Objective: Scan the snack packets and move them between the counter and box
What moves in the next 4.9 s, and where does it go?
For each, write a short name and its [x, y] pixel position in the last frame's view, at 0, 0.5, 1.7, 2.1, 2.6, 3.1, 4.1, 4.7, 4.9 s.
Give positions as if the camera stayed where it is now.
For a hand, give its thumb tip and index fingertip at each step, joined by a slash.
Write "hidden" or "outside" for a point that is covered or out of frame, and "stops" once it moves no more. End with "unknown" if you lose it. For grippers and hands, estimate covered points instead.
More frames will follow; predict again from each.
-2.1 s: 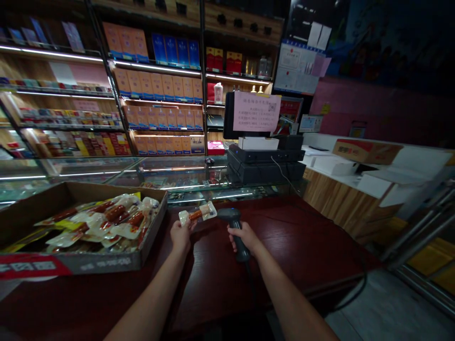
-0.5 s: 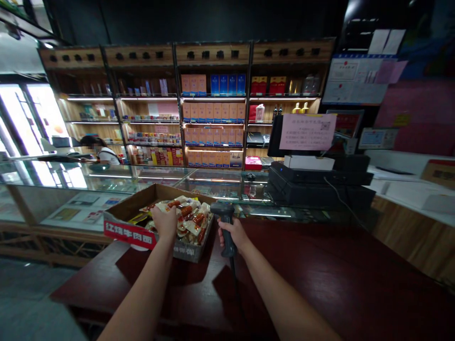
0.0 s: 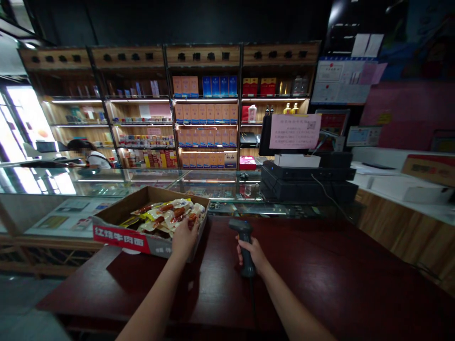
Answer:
dark handheld barcode scanner: [245, 243] [252, 248] [251, 243] [251, 245] [255, 243] [297, 246] [251, 240] [255, 242] [256, 242]
clear sausage snack packet: [193, 218] [196, 216] [217, 232] [217, 233] [220, 232] [259, 228] [267, 223] stops
clear sausage snack packet: hidden hidden hidden hidden hidden hidden [198, 214] [220, 222] [224, 236]
left hand: [196, 223]/[194, 222] [193, 223]/[193, 227] [216, 237]/[213, 232] [216, 236]/[214, 231] [220, 237]/[216, 233] [260, 233]/[257, 226] [195, 219]/[193, 220] [215, 217]/[215, 219] [223, 229]/[221, 233]
right hand: [238, 240]/[237, 238] [248, 243]/[244, 243] [243, 243]/[243, 240] [243, 245]/[244, 243] [248, 241]/[247, 240] [289, 239]/[290, 240] [246, 238]/[242, 235] [252, 240]/[246, 238] [252, 241]/[247, 238]

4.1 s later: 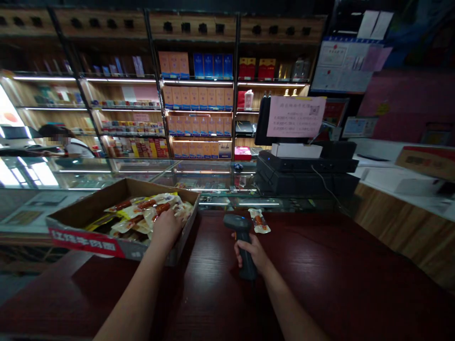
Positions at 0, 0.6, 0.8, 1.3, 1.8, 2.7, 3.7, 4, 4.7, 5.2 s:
dark handheld barcode scanner: [243, 242] [248, 243] [248, 244] [245, 247] [246, 246] [298, 237] [238, 233] [236, 241] stops
clear sausage snack packet: [161, 208] [161, 208] [161, 208] [161, 208] [161, 208] [161, 208] [156, 203] [154, 213] [207, 229] [206, 232]
clear sausage snack packet: [179, 214] [204, 226] [212, 240] [209, 240] [211, 241] [258, 220] [262, 223] stops
left hand: [180, 216]/[178, 218] [202, 216]/[202, 218] [212, 228]/[210, 232] [209, 230]/[209, 233] [208, 231]/[209, 234] [255, 223]/[255, 218] [165, 197]/[159, 198] [160, 209]/[149, 205] [211, 224]/[202, 219] [207, 234]/[203, 227]
right hand: [237, 240]/[234, 236] [244, 243]/[238, 238] [244, 243]/[239, 238] [239, 246]/[237, 243] [239, 246]/[238, 243] [291, 232]/[288, 232] [232, 231]/[230, 228] [231, 240]/[229, 238] stops

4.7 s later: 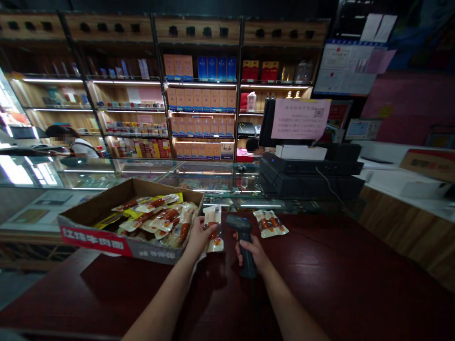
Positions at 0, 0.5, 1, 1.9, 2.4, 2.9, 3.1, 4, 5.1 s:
dark handheld barcode scanner: [245, 242] [244, 242] [244, 243] [295, 240] [289, 239] [242, 235] [241, 239] stops
clear sausage snack packet: [213, 229] [211, 233] [212, 233] [256, 225] [261, 223] stops
clear sausage snack packet: hidden hidden hidden hidden hidden [191, 209] [184, 215] [216, 227] [213, 228]
left hand: [217, 224]/[208, 219] [213, 235]/[208, 227] [213, 236]/[209, 228] [256, 229]/[256, 223] [254, 225]/[251, 218] [195, 208]/[191, 205] [186, 218]/[182, 221] [216, 228]/[217, 223] [216, 229]/[214, 219]
right hand: [240, 240]/[235, 236] [239, 241]/[236, 237] [238, 241]/[236, 239] [287, 232]/[287, 235] [283, 232]/[280, 232] [237, 231]/[235, 229] [235, 235]/[233, 233] [240, 237]/[236, 233] [238, 238]/[236, 235]

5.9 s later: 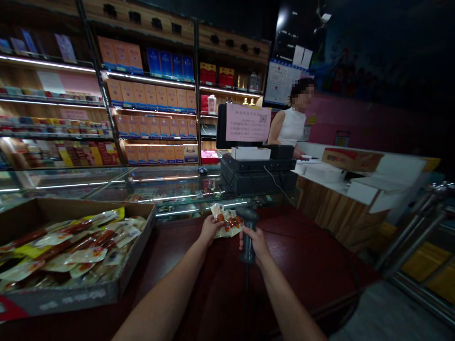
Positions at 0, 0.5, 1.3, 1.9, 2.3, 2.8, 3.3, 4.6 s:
dark handheld barcode scanner: [249, 232] [248, 233] [193, 249] [196, 248] [199, 247] [193, 254] [192, 253] [262, 232]
clear sausage snack packet: [220, 219] [224, 223] [211, 228] stops
clear sausage snack packet: hidden hidden [107, 237] [111, 226] [162, 244] [158, 246] [158, 246] [231, 217]
left hand: [227, 221]/[222, 217] [226, 226]/[224, 226] [106, 242]/[95, 243] [117, 233]/[107, 230] [168, 248]/[161, 238] [162, 252]/[154, 243] [163, 253]/[157, 245] [232, 222]/[226, 211]
right hand: [242, 225]/[242, 226] [242, 227]/[242, 228] [185, 246]/[187, 244] [189, 247]/[190, 244] [194, 244]/[193, 241] [185, 254]/[186, 250] [184, 252]/[186, 250] [255, 227]/[255, 225]

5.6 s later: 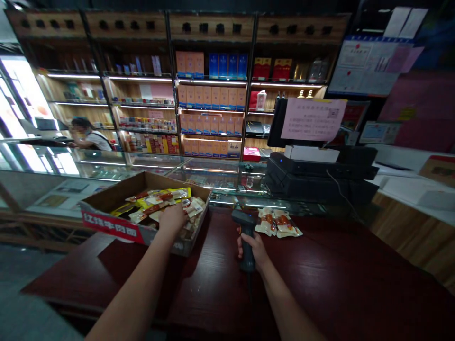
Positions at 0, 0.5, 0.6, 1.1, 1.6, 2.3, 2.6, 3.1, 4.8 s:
dark handheld barcode scanner: [247, 236] [247, 237] [247, 237] [249, 236] [244, 241] [246, 240] [271, 234] [319, 241] [247, 236]
clear sausage snack packet: [190, 209] [188, 206] [189, 202] [218, 228] [214, 226] [216, 225] [243, 221] [280, 216] [273, 217]
left hand: [186, 213]/[182, 211] [186, 213]/[183, 212] [191, 207]/[185, 206] [218, 233]/[215, 224] [216, 232]/[213, 224] [217, 231]/[213, 224] [242, 225]/[239, 218] [276, 222]/[278, 219] unknown
right hand: [241, 232]/[239, 230] [241, 235]/[238, 232] [242, 235]/[239, 231] [244, 234]/[241, 230] [239, 238]/[237, 236] [240, 236]/[239, 235] [265, 226]/[263, 226] [312, 232]/[310, 237] [243, 233]/[241, 231]

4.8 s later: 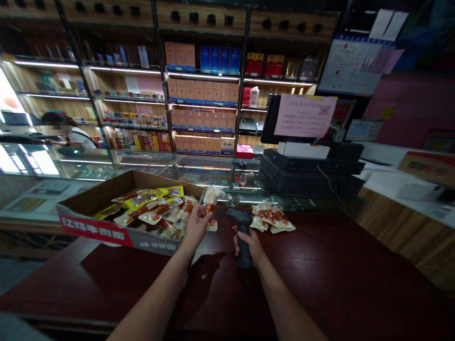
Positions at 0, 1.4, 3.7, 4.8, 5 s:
dark handheld barcode scanner: [242, 234] [245, 235] [247, 235] [239, 242] [239, 243]
clear sausage snack packet: hidden [212, 221] [275, 215] stops
yellow snack packet: [142, 199] [142, 199] [151, 192] [214, 214] [214, 214]
right hand: [238, 231]/[236, 229] [239, 230]/[239, 228] [241, 232]/[239, 229] [232, 242]/[232, 240] [232, 242]/[232, 241]

